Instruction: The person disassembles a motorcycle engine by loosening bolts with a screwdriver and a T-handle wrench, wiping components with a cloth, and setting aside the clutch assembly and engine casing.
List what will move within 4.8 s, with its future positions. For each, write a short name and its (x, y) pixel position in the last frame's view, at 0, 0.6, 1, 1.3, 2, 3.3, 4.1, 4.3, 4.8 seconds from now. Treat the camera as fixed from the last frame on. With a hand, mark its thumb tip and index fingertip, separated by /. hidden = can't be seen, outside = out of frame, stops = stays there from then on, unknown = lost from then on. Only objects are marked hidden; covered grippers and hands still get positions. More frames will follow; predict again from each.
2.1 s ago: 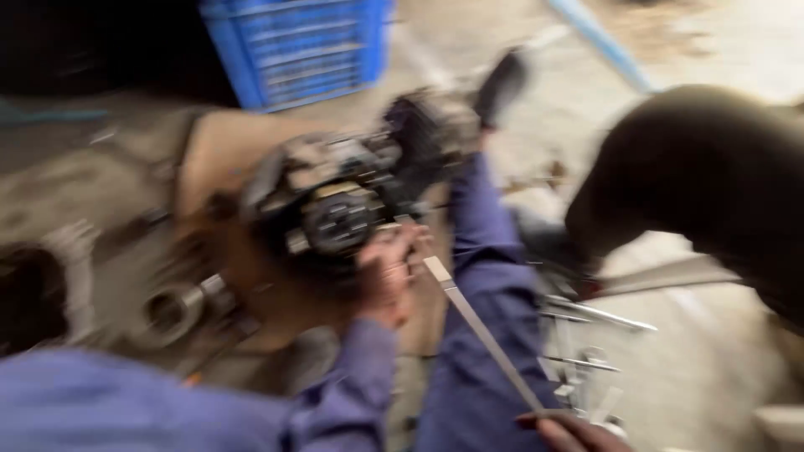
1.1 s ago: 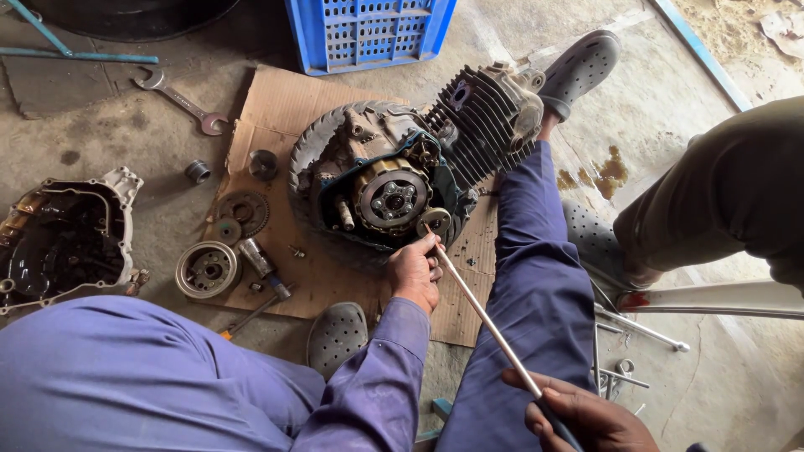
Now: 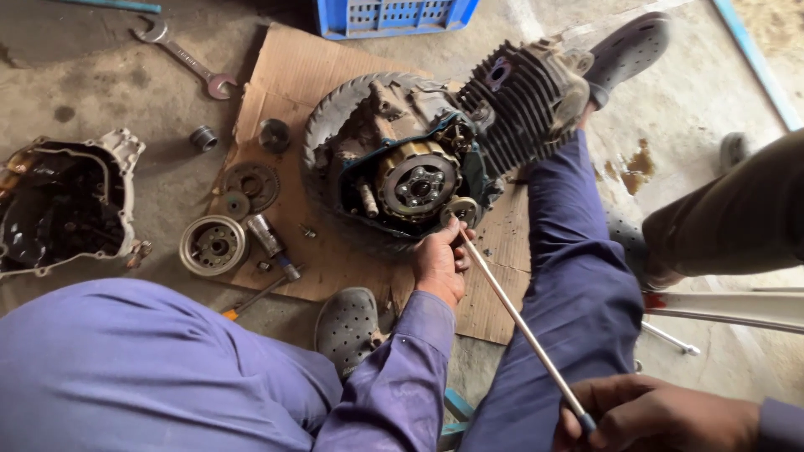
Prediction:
long T-handle screwdriver: (529, 336) (527, 333) (529, 331) (528, 333) (493, 336) (543, 339) (561, 323) (565, 338) (655, 367)
left hand: (454, 218)/(460, 226) (449, 220)/(455, 220) (447, 219)/(453, 220) (449, 218)/(455, 222) (448, 219)/(452, 223) (452, 212)/(456, 215) (482, 214)/(488, 222) (516, 220)/(526, 227) (441, 224)/(445, 245)
right hand: (592, 451)/(576, 435) (611, 443)/(579, 433) (617, 447)/(586, 433) (607, 451)/(592, 434) (562, 434)/(561, 432) outside/(595, 430) (614, 394)/(612, 412) (609, 409)/(598, 419) (633, 447)/(623, 442)

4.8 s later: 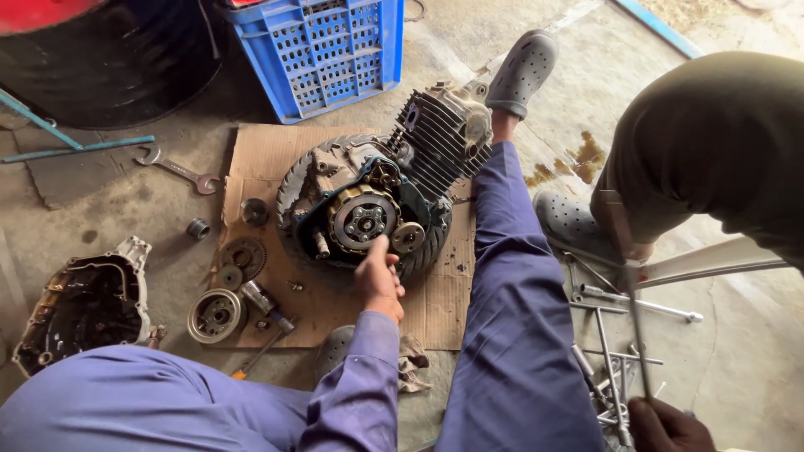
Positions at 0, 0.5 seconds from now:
left hand: (382, 236)/(393, 253) (405, 211)/(403, 237)
right hand: (635, 405)/(630, 404) (632, 418)/(629, 425)

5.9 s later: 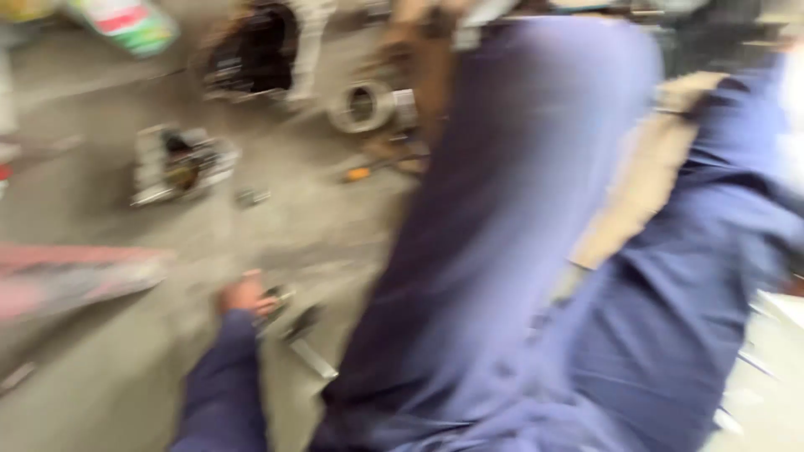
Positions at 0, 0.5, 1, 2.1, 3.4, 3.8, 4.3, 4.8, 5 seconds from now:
dirty beige cloth: hidden (520, 261) (524, 248) (528, 207) (523, 250) (513, 250) (585, 200) (595, 221) (599, 229)

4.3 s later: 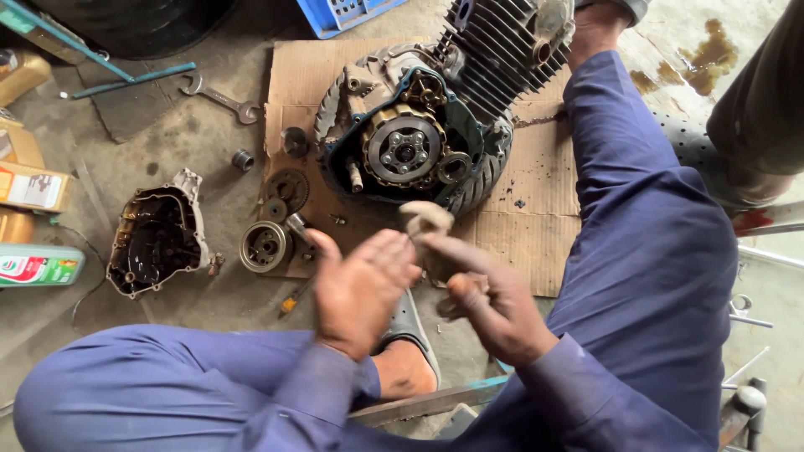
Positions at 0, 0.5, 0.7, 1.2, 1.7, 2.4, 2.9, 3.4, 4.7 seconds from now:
dirty beige cloth: (440, 251) (466, 261) (476, 264) (411, 325) (409, 307) (463, 278) (500, 259) (423, 311) (457, 319)
left hand: (309, 238)/(384, 236) (411, 320)/(480, 276) (380, 305)/(425, 233) (361, 242)/(414, 287) (383, 239)/(404, 261) (417, 295)/(489, 294) (457, 314)/(431, 236) (385, 242)/(414, 269) (427, 237)/(425, 240)
right hand: (447, 269)/(444, 238) (461, 253)/(470, 265) (502, 209)/(484, 242) (420, 335)/(423, 318) (415, 328)/(421, 310) (435, 297)/(439, 291) (490, 231)/(485, 244) (423, 331)/(433, 316) (449, 327)/(474, 321)

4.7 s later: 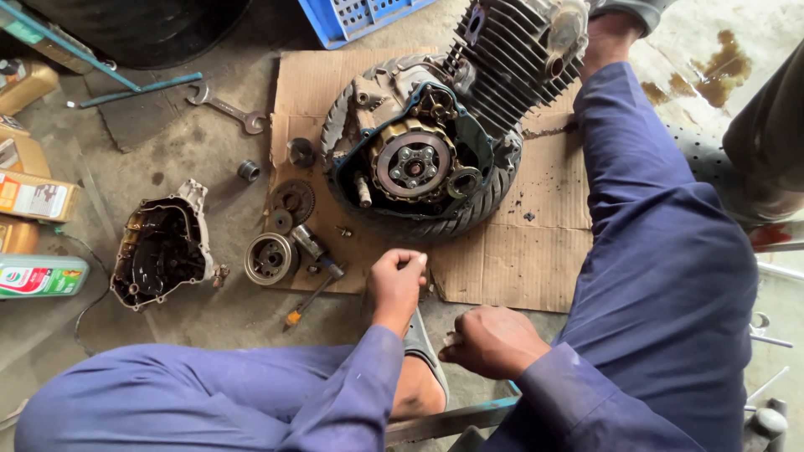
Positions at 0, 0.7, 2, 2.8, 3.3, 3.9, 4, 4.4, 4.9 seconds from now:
dirty beige cloth: (452, 342) (454, 336) (468, 299) (468, 297) (465, 292) stops
small black metal engine part: hidden hidden (459, 226) (449, 261) (447, 256) stops
left hand: (422, 257)/(421, 260) (439, 208)/(431, 213) (447, 226)/(449, 227) (439, 265)/(438, 267) (436, 253)/(438, 254) stops
right hand: (443, 353)/(469, 347) (452, 350)/(479, 340) (466, 301)/(474, 308) (449, 268)/(445, 258) (456, 260)/(447, 245) stops

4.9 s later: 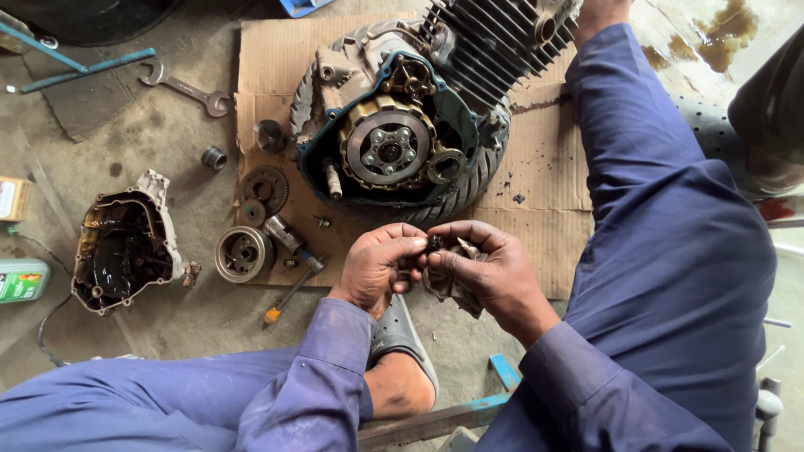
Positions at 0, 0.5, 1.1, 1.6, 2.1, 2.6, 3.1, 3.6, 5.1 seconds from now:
dirty beige cloth: (452, 279) (450, 277) (453, 277) (465, 282) (471, 282) (474, 280) (467, 278) (467, 278) (475, 289)
small black metal engine part: (435, 244) (434, 242) (432, 241) (450, 233) (459, 231) (463, 230) (456, 230) (451, 230) (457, 240)
left hand: (418, 238)/(424, 240) (418, 236)/(423, 237) (415, 231)/(422, 236) (415, 226)/(431, 226) (435, 238)/(443, 224) (434, 233)/(440, 226) (442, 236)/(444, 220) (430, 225)/(438, 230) (438, 232)/(443, 238)
right hand: (440, 253)/(434, 234) (438, 254)/(434, 234) (446, 246)/(437, 232) (465, 244)/(456, 225) (483, 237)/(469, 225) (486, 238)/(474, 221) (476, 242)/(468, 222) (473, 237)/(462, 225) (483, 240)/(474, 239)

